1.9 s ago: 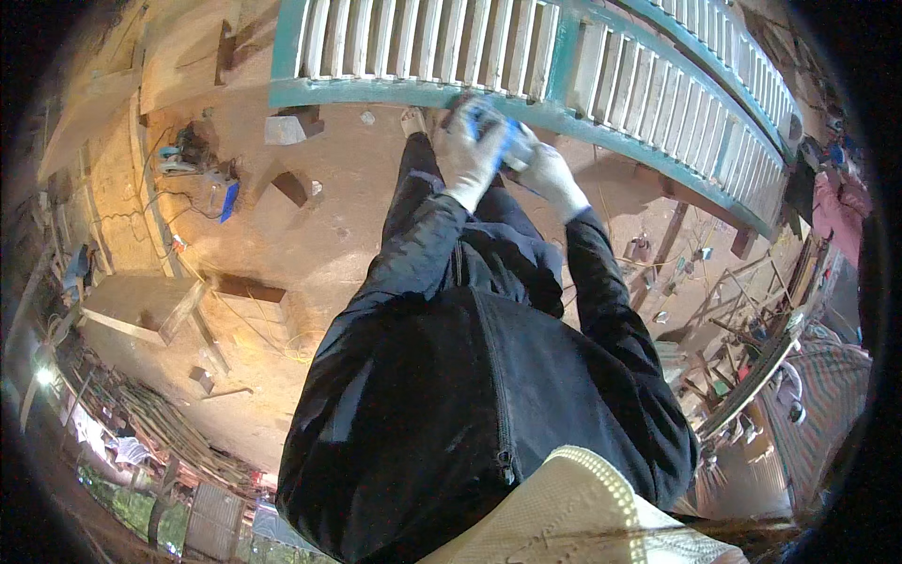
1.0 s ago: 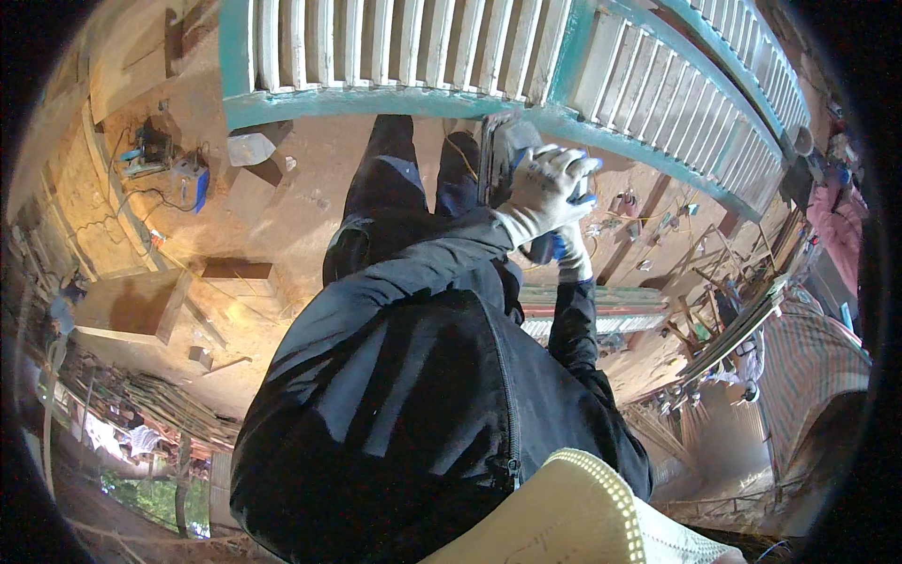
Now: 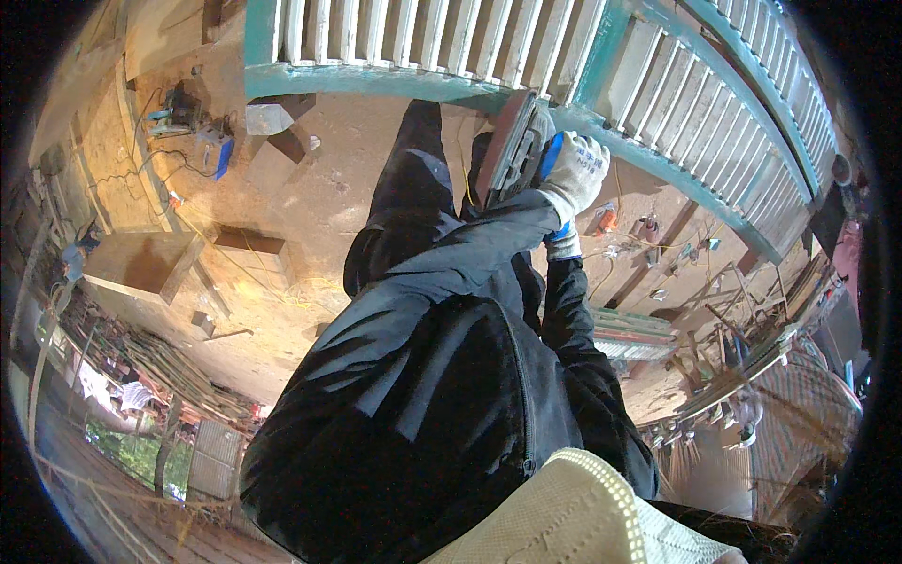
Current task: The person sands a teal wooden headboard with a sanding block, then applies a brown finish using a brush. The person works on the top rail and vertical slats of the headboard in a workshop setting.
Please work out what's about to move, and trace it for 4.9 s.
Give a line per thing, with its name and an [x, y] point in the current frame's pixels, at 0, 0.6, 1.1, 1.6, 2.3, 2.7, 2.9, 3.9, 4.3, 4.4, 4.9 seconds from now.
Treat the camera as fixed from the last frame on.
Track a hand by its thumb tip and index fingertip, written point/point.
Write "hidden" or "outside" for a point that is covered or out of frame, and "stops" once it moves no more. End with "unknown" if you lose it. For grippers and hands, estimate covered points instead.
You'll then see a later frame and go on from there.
grey and blue electric sander: [524, 152] [518, 166] [383, 126] [412, 102] outside outside outside outside outside outside outside
left hand: [595, 168]/[593, 155] [597, 174]/[587, 140] [367, 125]/[353, 113] [380, 87]/[374, 63] [269, 61]/[274, 71] [269, 53]/[277, 68] [269, 54]/[277, 69] [266, 52]/[275, 67] [269, 48]/[278, 54] stops
right hand: [536, 188]/[538, 176] [549, 204]/[551, 187] [432, 133]/[414, 94] [442, 132]/[456, 85] outside outside outside outside outside outside outside

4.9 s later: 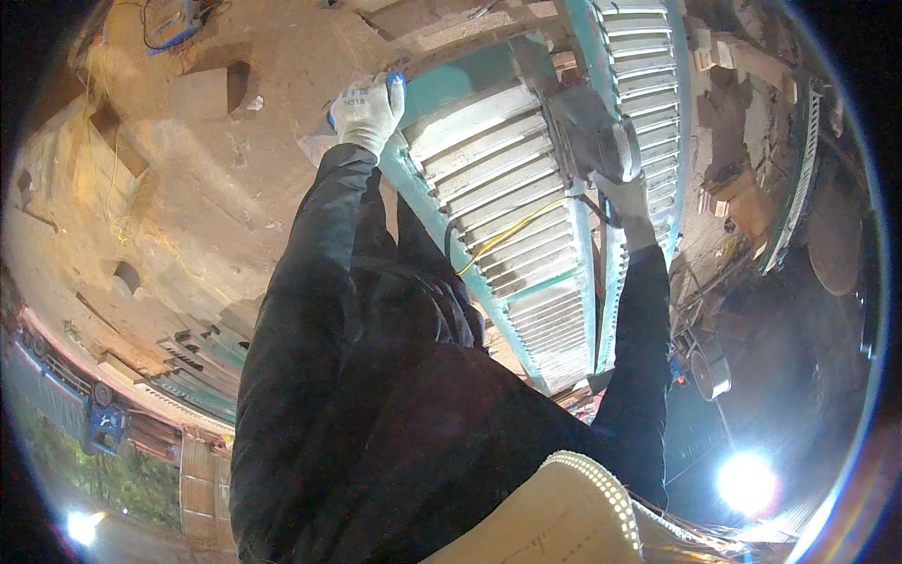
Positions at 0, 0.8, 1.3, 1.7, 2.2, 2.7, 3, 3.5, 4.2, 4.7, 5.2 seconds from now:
grey and blue electric sander: [595, 138] [596, 183] [599, 191] [594, 164] [607, 285] [605, 260] [597, 169] [600, 242] [604, 308] [606, 302] [609, 299]
left hand: [395, 77]/[384, 82] [383, 72]/[365, 80] [391, 69]/[378, 60] [633, 164]/[629, 142] [624, 289]/[622, 277] [629, 262]/[625, 252] [615, 125]/[607, 122] [623, 221]/[613, 207] [620, 300]/[617, 292] [625, 296]/[621, 288] [627, 293]/[622, 284]
right hand: [593, 165]/[606, 153] [590, 215]/[614, 203] [590, 219]/[612, 201] [590, 185]/[596, 174] [595, 292]/[612, 276] [591, 270]/[609, 254] [589, 206]/[592, 193] [599, 259]/[614, 241] [594, 316]/[611, 300] [594, 308]/[611, 293] [595, 303]/[611, 289]

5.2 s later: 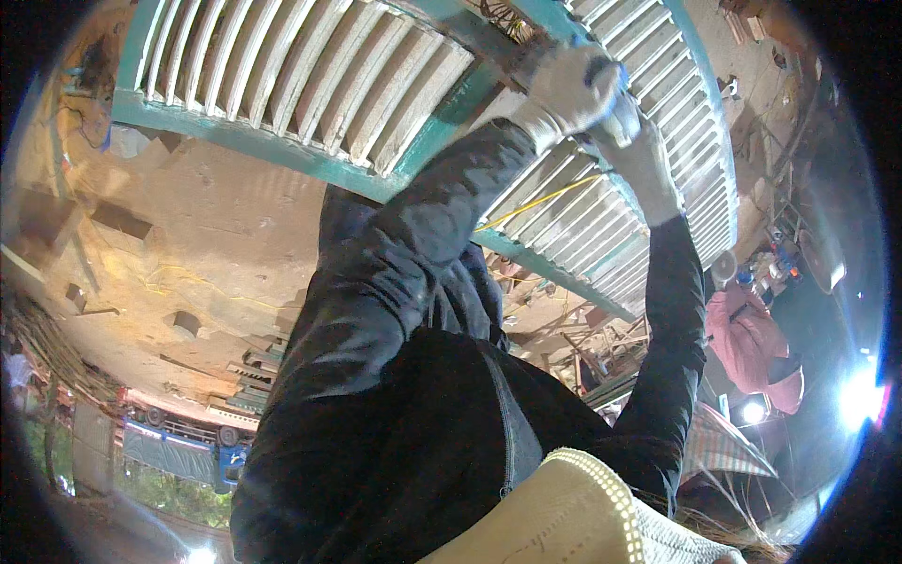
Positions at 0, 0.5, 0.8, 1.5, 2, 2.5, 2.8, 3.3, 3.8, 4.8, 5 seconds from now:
grey and blue electric sander: [603, 107] [618, 133] [582, 74] [453, 189] [450, 165] [480, 145] [483, 139] [434, 181] [427, 240] [373, 209] [438, 237]
left hand: [616, 71]/[603, 65] [637, 107]/[627, 94] [580, 29]/[569, 26] [484, 226]/[468, 182] [469, 211]/[467, 168] [497, 190]/[495, 145] [504, 191]/[498, 142] [452, 228]/[449, 184] [433, 223]/[430, 211] [350, 175]/[347, 165] [426, 210]/[430, 196]
right hand: [587, 128]/[609, 99] [607, 154]/[627, 123] [583, 109]/[598, 80] [414, 244]/[448, 225] [405, 213]/[457, 202] [430, 194]/[460, 188] [432, 186]/[474, 179] [393, 226]/[420, 218] [438, 266]/[457, 226] [415, 233]/[416, 194] [467, 260]/[471, 217]

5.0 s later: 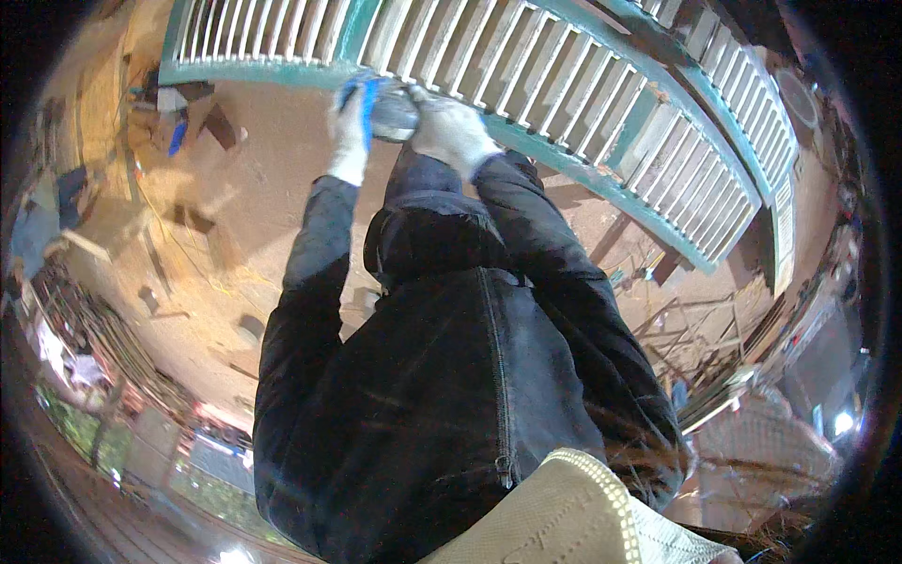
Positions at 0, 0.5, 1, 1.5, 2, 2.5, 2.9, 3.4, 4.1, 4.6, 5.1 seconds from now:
grey and blue electric sander: [389, 110] [599, 200] [407, 115] [564, 180] [462, 138] [576, 190] [636, 229] [440, 128] [662, 242] [558, 173] [573, 197]
left hand: [369, 84]/[374, 74] [605, 186]/[603, 180] [380, 85]/[381, 81] [550, 150]/[551, 147] [434, 107]/[434, 102] [562, 162]/[563, 156] [635, 208]/[633, 201] [412, 94]/[413, 85] [664, 226]/[663, 220] [540, 150]/[541, 144] [579, 172]/[576, 153]
right hand: [425, 130]/[420, 87] [605, 225]/[615, 183] [439, 129]/[433, 92] [571, 201]/[576, 154] [491, 159]/[488, 119] [586, 212]/[589, 167] [635, 242]/[641, 205] [481, 149]/[483, 126] [658, 256]/[666, 223] [574, 201]/[583, 159] [569, 213]/[587, 174]

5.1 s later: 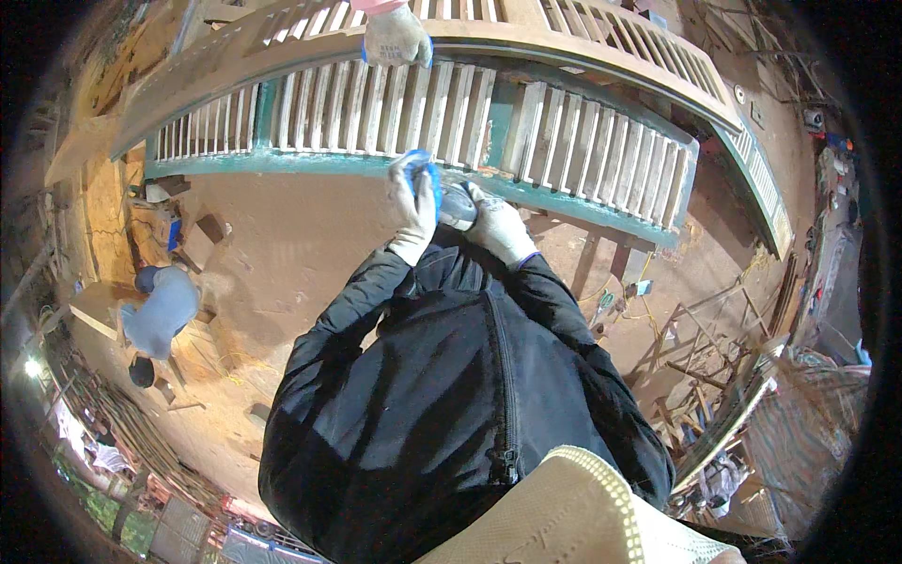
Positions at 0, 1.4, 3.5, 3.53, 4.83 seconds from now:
grey and blue electric sander: [448, 202] [553, 212] [517, 164] [515, 163] [481, 222]
left hand: [423, 170]/[419, 156] [440, 246]/[443, 237] [227, 114]/[244, 111] [200, 110]/[223, 107] [202, 8]/[215, 1]
right hand: [464, 222]/[472, 181] [566, 230]/[569, 200] [496, 195]/[532, 169] [499, 194]/[536, 166] [454, 234]/[500, 238]

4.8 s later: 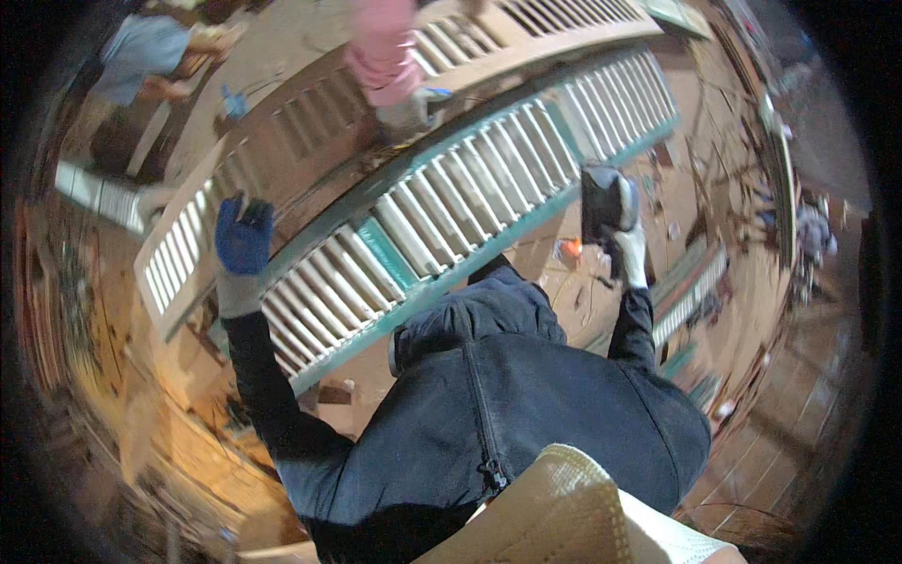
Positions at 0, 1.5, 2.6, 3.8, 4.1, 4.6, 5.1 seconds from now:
grey and blue electric sander: [609, 206] [593, 161] [574, 98] [583, 128] [584, 97] [586, 101] [576, 104]
left hand: [225, 212]/[236, 195] [613, 144]/[603, 139] [575, 66]/[571, 67] [608, 115]/[599, 114] [599, 76]/[591, 74] [604, 80]/[595, 79] [592, 88]/[581, 88]
right hand: [604, 227]/[624, 206] [595, 192]/[600, 168] [568, 118]/[574, 107] [592, 167]/[600, 146] [584, 129]/[591, 123] [588, 139]/[597, 133] [580, 146]/[587, 133]

